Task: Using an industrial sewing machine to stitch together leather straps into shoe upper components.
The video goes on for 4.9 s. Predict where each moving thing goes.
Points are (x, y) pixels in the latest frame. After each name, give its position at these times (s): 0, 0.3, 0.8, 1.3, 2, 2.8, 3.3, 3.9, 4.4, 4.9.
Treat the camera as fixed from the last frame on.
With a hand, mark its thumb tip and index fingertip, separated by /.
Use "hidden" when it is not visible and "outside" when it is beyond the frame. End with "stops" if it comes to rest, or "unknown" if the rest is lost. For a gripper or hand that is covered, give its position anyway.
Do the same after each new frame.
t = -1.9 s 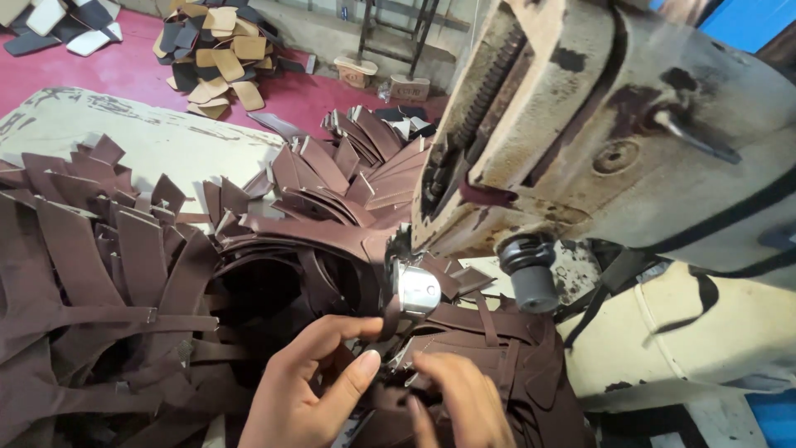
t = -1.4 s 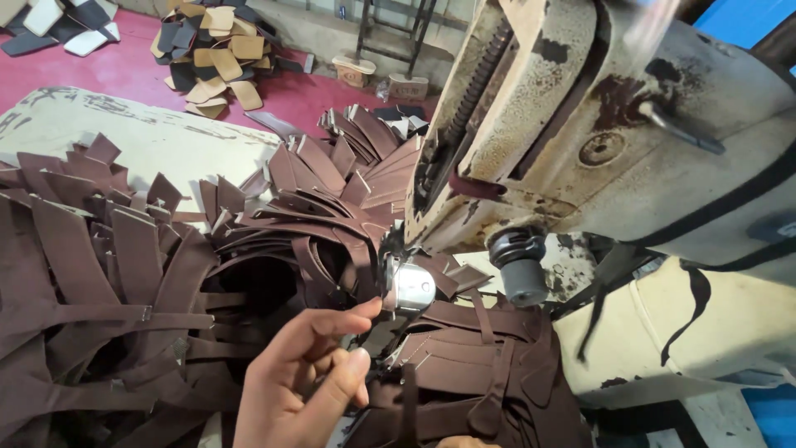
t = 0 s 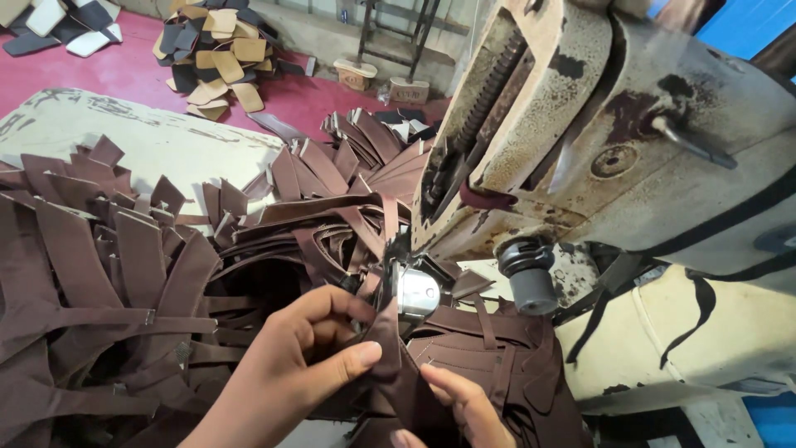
brown leather strap upper: (388, 363) (390, 339) (385, 316) (385, 305) (388, 310) (368, 288) (361, 279) (359, 243) (321, 235) (321, 235)
left hand: (371, 355)/(369, 327) (378, 322)/(383, 277) (376, 286)/(395, 274) (371, 276)/(390, 270) (359, 293)/(342, 256) (362, 328)/(343, 331) (375, 331)/(361, 344) (370, 369)/(367, 329) (376, 370)/(373, 341) (408, 375)/(401, 383)
right hand: (401, 424)/(429, 369) (402, 400)/(429, 345) (398, 366)/(420, 313) (405, 338)/(419, 288) (415, 377)/(414, 323) (445, 276)/(431, 270) (405, 345)/(401, 295) (406, 365)/(405, 309) unknown

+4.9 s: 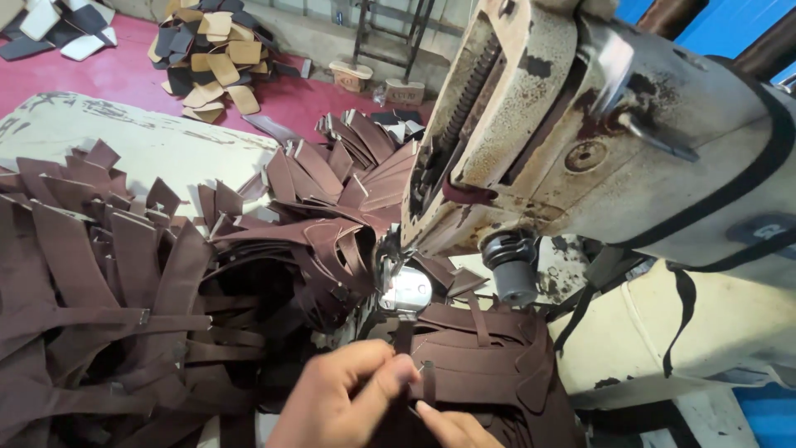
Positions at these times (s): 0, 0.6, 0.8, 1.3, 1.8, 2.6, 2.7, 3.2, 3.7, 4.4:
brown leather strap upper: (400, 417) (378, 397) (383, 388) (383, 351) (383, 322) (374, 296) (374, 292) (384, 312) (368, 283) (351, 286)
left hand: (408, 374)/(401, 382) (381, 318)/(387, 350) (374, 353)/(371, 353) (369, 340)/(373, 300) (369, 299)/(383, 269) (362, 285)/(369, 270) (361, 288)/(365, 270) (350, 288)/(344, 260) (339, 305)/(321, 304) (371, 339)/(352, 351)
right hand: (438, 439)/(421, 406) (385, 428)/(410, 372) (394, 430)/(422, 374) (408, 411)/(428, 353) (396, 374)/(418, 322) (387, 373)/(398, 331) (369, 385)/(392, 332) (424, 370)/(416, 321) (448, 310)/(418, 285) (399, 343)/(395, 304)

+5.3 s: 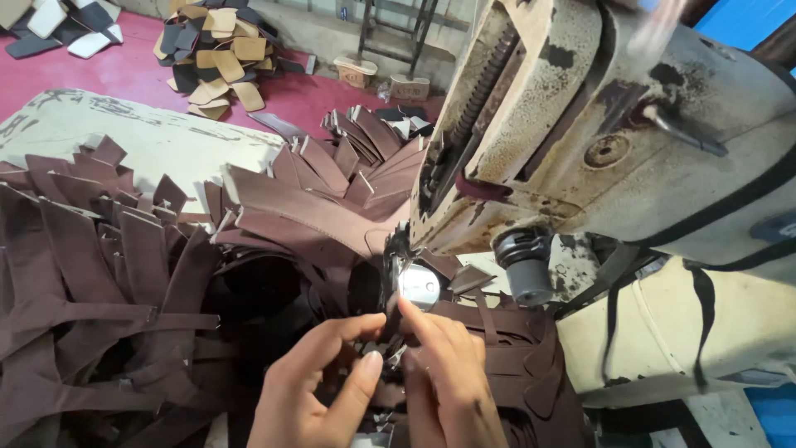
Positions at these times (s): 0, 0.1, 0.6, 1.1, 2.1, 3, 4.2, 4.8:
brown leather strap upper: (363, 241) (358, 237) (337, 234) (337, 234) hidden hidden hidden hidden
brown leather strap upper: hidden hidden (435, 420) (382, 404) (394, 334) (392, 315) (397, 312) (398, 321)
left hand: (374, 363)/(373, 323) (370, 358)/(372, 321) (380, 361)/(387, 340) (388, 320)/(396, 355) (374, 317)/(379, 278) (377, 291)/(395, 269) (376, 291)/(389, 277) (380, 304)/(391, 286)
right hand: (413, 362)/(409, 304) (419, 389)/(423, 349) (444, 437)/(435, 426) (411, 416)/(403, 394) (402, 390)/(428, 338) (402, 369)/(420, 318) (358, 282)/(351, 268) (393, 284)/(389, 269)

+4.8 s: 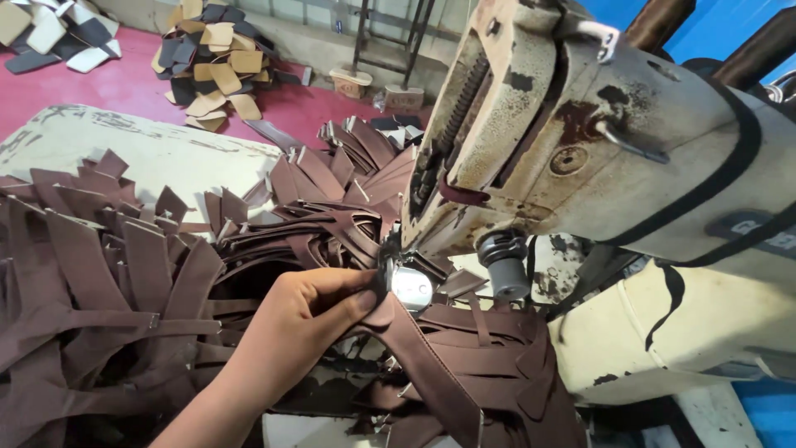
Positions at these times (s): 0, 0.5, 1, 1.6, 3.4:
brown leather strap upper: (386, 319) (392, 317) (394, 315) (384, 299) (374, 383)
left hand: (367, 302)/(379, 285) (377, 302)/(387, 287) (373, 293)/(384, 274) (375, 285)/(386, 268) (343, 403)/(348, 351)
right hand: (384, 287)/(380, 272) (436, 370)/(440, 336) (409, 364)/(424, 316) (419, 319)/(426, 279) unknown

